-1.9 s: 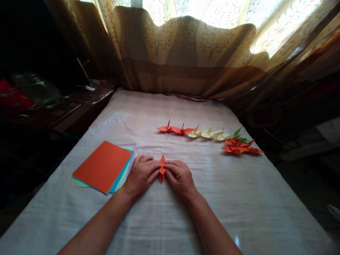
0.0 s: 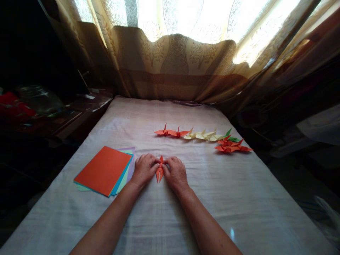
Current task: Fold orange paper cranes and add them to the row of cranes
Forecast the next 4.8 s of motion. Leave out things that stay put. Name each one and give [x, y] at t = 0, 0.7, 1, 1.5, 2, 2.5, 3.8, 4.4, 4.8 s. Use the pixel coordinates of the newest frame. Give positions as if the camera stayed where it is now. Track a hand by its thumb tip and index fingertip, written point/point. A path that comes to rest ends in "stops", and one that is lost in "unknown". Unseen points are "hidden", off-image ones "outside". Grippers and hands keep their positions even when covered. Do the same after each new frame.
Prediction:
orange paper crane: [160, 169] [160, 167] [161, 167] [167, 165] [165, 164] [165, 166] [160, 168] [162, 169] [165, 165]
right hand: [164, 165]/[162, 165] [168, 166]/[164, 160] [164, 169]/[162, 162] [170, 164]/[166, 164] [168, 165]/[165, 165] [167, 166]/[169, 160] [167, 167]/[164, 169] stops

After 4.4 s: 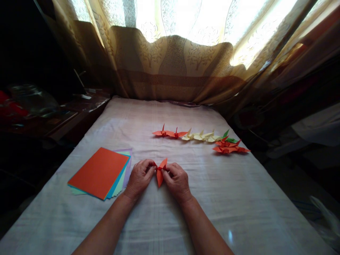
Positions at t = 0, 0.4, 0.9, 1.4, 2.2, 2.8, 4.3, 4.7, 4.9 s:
left hand: [154, 166]/[155, 166] [160, 171]/[163, 169] [159, 171]/[163, 166] [161, 172]/[163, 166] [161, 170]/[163, 167] [159, 171]/[162, 170] [160, 172]/[164, 171] stops
right hand: [164, 169]/[162, 172] [165, 169]/[163, 170] [167, 167]/[165, 162] [165, 167]/[164, 167] [163, 168]/[160, 166] [166, 168]/[162, 168] [168, 171]/[162, 171] stops

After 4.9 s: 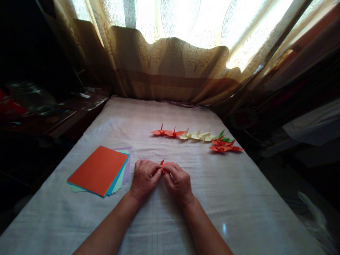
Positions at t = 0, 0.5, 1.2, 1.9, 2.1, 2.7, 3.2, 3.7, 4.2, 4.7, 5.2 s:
orange paper crane: [163, 167] [164, 166] [165, 166] [163, 164] [160, 169] [159, 173] [158, 172] stops
left hand: [160, 169]/[162, 171] [161, 170]/[163, 171] [160, 170]/[164, 170] [160, 169]/[162, 161] [160, 171]/[161, 167] [161, 172]/[163, 171] [160, 168]/[160, 170] [161, 167]/[160, 168] stops

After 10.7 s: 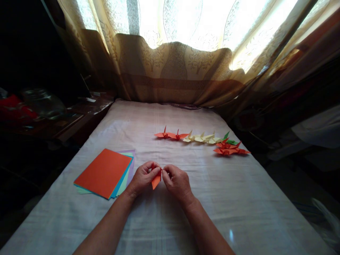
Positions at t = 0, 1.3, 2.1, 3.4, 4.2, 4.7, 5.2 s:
orange paper crane: [157, 175] [162, 172] [162, 177] [163, 175] [165, 173] [165, 170] [165, 167]
left hand: [162, 169]/[159, 172] [155, 169]/[158, 169] [159, 173]/[161, 173] [156, 170]/[157, 166] [155, 171]/[154, 177] [155, 168]/[155, 172] [155, 165]/[155, 169]
right hand: [164, 171]/[162, 175] [170, 172]/[167, 173] [164, 173]/[164, 169] [168, 171]/[167, 173] [173, 170]/[171, 170] [175, 169]/[174, 171] [176, 168]/[174, 170]

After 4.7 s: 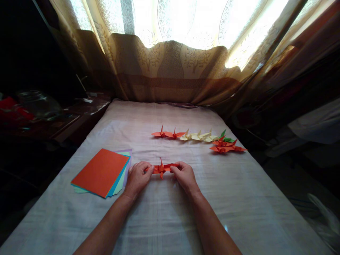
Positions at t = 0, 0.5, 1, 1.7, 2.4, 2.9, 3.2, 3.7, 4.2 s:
orange paper crane: [161, 169] [162, 166] [166, 163] [202, 146] [204, 145] stops
right hand: [172, 168]/[170, 170] [172, 166]/[171, 168] [175, 162]/[172, 162] [211, 147]/[211, 142] [203, 148]/[205, 145] [210, 145]/[208, 146] [208, 145]/[206, 146] [206, 150]/[208, 148] [209, 146]/[208, 148]

